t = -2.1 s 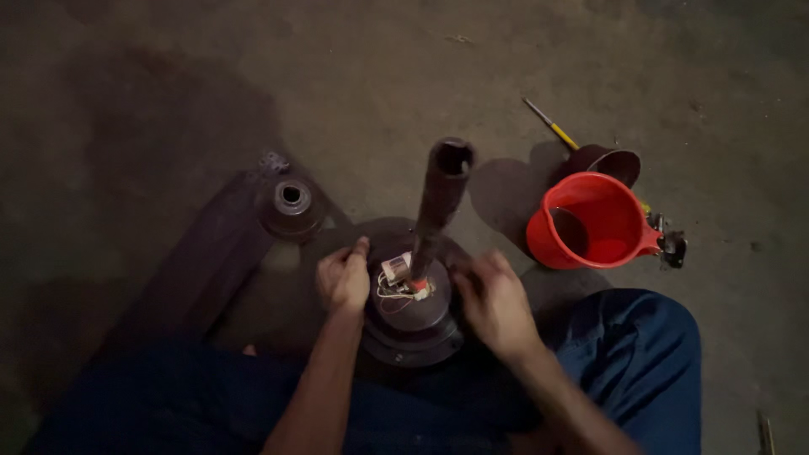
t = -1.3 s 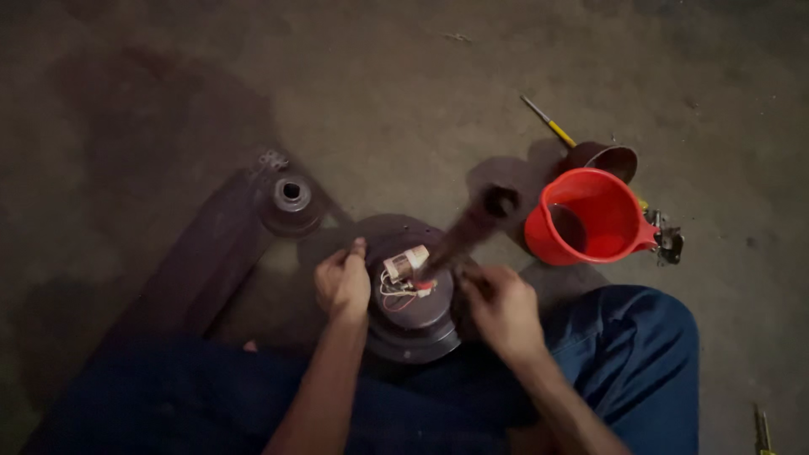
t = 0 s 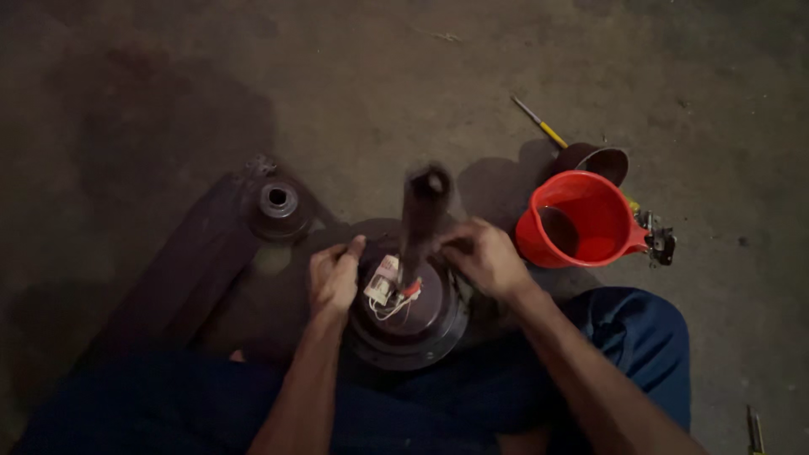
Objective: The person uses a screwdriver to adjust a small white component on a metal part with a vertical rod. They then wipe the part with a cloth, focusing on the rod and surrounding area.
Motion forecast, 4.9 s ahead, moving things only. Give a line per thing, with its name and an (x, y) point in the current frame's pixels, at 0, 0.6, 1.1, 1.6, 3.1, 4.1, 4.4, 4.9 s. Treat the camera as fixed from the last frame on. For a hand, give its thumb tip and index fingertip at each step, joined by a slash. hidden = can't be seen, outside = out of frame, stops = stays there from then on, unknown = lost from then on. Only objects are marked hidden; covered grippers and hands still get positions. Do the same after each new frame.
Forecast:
olive-gray cloth rag: (458, 272) (462, 278) (485, 301) (498, 379) (467, 279) (471, 320) (466, 312) (472, 316)
left hand: (361, 239)/(358, 258) (359, 236)/(354, 247) (357, 237)/(357, 246) (470, 407)/(451, 356) (427, 233)/(433, 217) (409, 244)/(419, 243) (423, 241)/(418, 230) (424, 242)/(424, 229)
right hand: (451, 253)/(448, 242) (452, 248)/(452, 229) (475, 276)/(474, 253) (553, 363)/(535, 334) (450, 254)/(445, 226) (454, 266)/(443, 250) (459, 277)/(455, 261) (457, 270)/(439, 239)

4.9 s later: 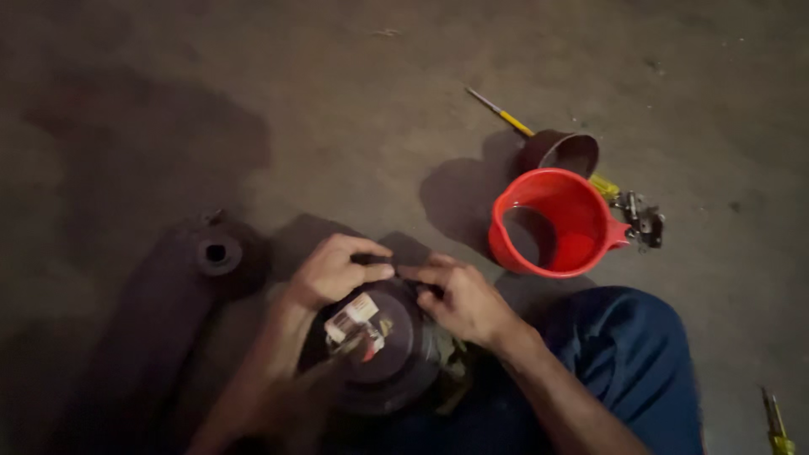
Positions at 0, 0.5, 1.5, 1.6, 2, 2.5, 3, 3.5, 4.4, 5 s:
olive-gray cloth rag: (449, 348) (451, 355) (453, 339) (441, 325) (427, 360) (441, 365) (425, 342) (420, 338) (431, 307) (355, 267)
left hand: (387, 272)/(387, 255) (388, 266)/(388, 249) (349, 262)/(348, 253) (345, 263)/(339, 257) (325, 268)/(328, 272) (333, 266)/(331, 269) (332, 267)/(331, 274) (339, 265)/(340, 270) (316, 253)/(340, 264) (313, 244)/(332, 266)
right hand: (425, 299)/(400, 268) (456, 324)/(437, 303) (450, 293)/(439, 287) (443, 270)/(434, 259) (406, 315)/(391, 285) (365, 307)/(348, 282) (413, 336)/(397, 295) (405, 332)/(390, 284) (387, 276)/(375, 263) (348, 276)/(350, 254)

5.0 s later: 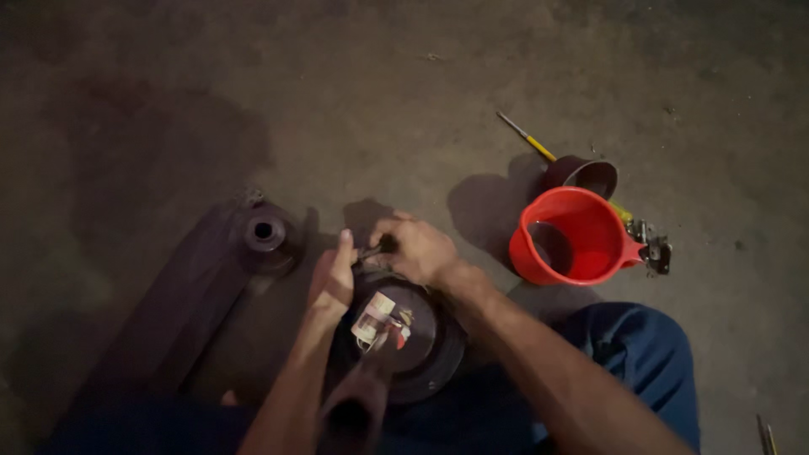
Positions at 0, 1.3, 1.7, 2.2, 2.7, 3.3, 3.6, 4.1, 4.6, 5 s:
dark brown fan motor with rod: (399, 329) (400, 324) (400, 317) (395, 299) (384, 262) stops
olive-gray cloth rag: (386, 253) (458, 323) (434, 292) (452, 312) (437, 295) (422, 245) (439, 284) (432, 290) (412, 322) (422, 320)
left hand: (347, 229)/(357, 254) (376, 267)/(373, 263) (361, 275)/(356, 265) (363, 251)/(356, 254) (344, 227)/(332, 233) (347, 226)/(334, 230) (335, 229)/(321, 236) (334, 235)/(322, 240) (325, 264)/(316, 272) (323, 258)/(312, 248)
right hand: (379, 259)/(382, 241) (464, 341)/(462, 321) (424, 273)/(409, 250) (449, 293)/(450, 278) (436, 264)/(435, 240) (418, 232)/(421, 222) (431, 300)/(440, 277) (436, 271)/(443, 264) (410, 309)/(428, 302) (436, 294)/(446, 278)

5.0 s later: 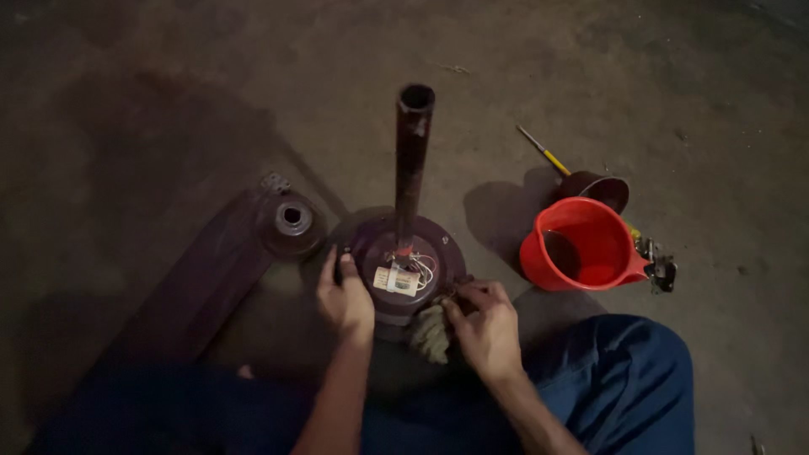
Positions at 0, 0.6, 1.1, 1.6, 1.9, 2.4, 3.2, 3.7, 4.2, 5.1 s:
olive-gray cloth rag: (435, 326) (455, 303) (448, 327) (452, 313) (455, 314) (455, 319) (456, 328) (453, 300) (456, 281) (451, 325)
left hand: (346, 258)/(335, 248) (353, 249)/(343, 246) (350, 247)/(341, 246) (353, 246)/(344, 244) (354, 245)/(344, 247) (352, 245)/(345, 244) (356, 246)/(351, 244) (354, 246)/(349, 245) (352, 251)/(338, 254) (351, 255)/(339, 251)
right hand: (451, 303)/(461, 289) (454, 244)/(454, 237) (477, 289)/(479, 272) (457, 257)/(455, 248) (468, 278)/(456, 255) (469, 266)/(457, 247) (465, 269)/(462, 268) (454, 254)/(460, 240) (449, 296)/(453, 280) (472, 293)/(464, 280)

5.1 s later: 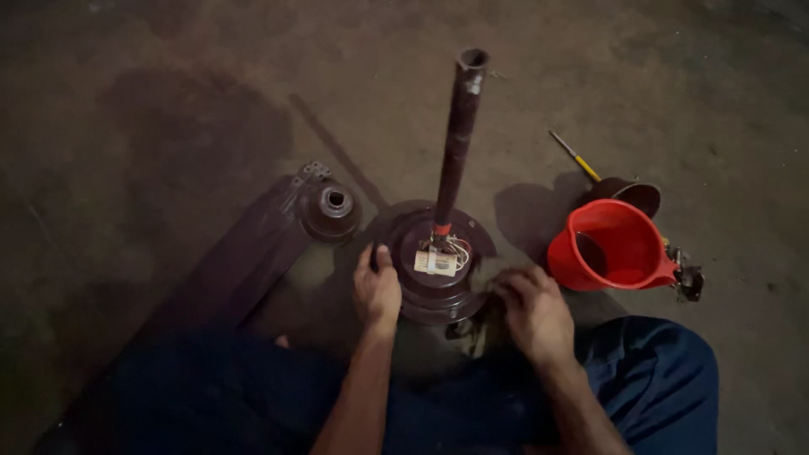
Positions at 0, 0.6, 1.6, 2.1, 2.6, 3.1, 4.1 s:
olive-gray cloth rag: (478, 318) (471, 318) (477, 300) (478, 296) (492, 286) (487, 270) (478, 261)
left hand: (381, 247)/(368, 244) (379, 244)/(370, 234) (379, 243)/(373, 233) (380, 242)/(372, 237) (390, 239)/(384, 229) (390, 231)/(383, 222) (389, 225)/(382, 219)
right hand: (499, 289)/(492, 276) (473, 317)/(473, 303) (485, 257)/(479, 242) (488, 283)/(481, 270) (457, 234)/(440, 224) (470, 238)/(463, 226) (478, 252)/(476, 238)

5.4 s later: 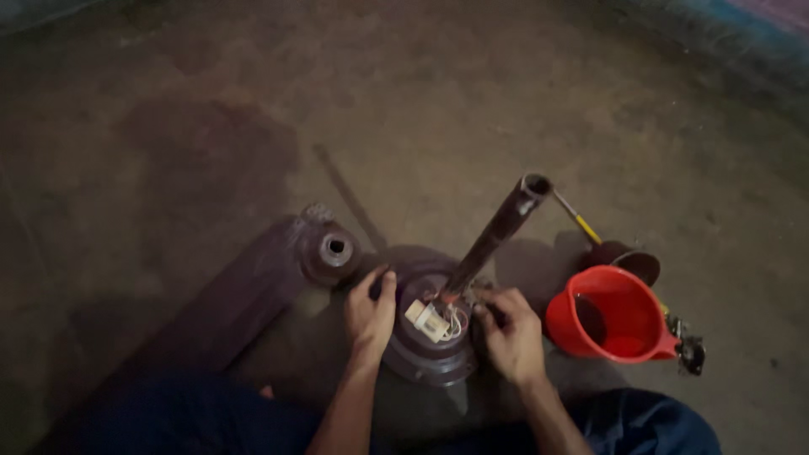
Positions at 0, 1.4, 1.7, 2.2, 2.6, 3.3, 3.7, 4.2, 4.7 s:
olive-gray cloth rag: (478, 313) (486, 339) (473, 345) (482, 348) (480, 374) (482, 332) (461, 369) (508, 360) (489, 353)
left hand: (391, 275)/(383, 268) (385, 272)/(387, 266) (380, 272)/(383, 267) (380, 276)/(382, 270) (380, 276)/(383, 271) (381, 275)/(383, 271) (380, 277)/(384, 272) (379, 288)/(376, 291) (387, 277)/(388, 280)
right hand: (480, 308)/(477, 292) (487, 307)/(484, 299) (472, 336)/(477, 329) (486, 312)/(489, 304) (432, 366)/(425, 357) (485, 307)/(488, 296) (469, 356)/(472, 349) (531, 340)/(535, 330) (480, 342)/(490, 339)

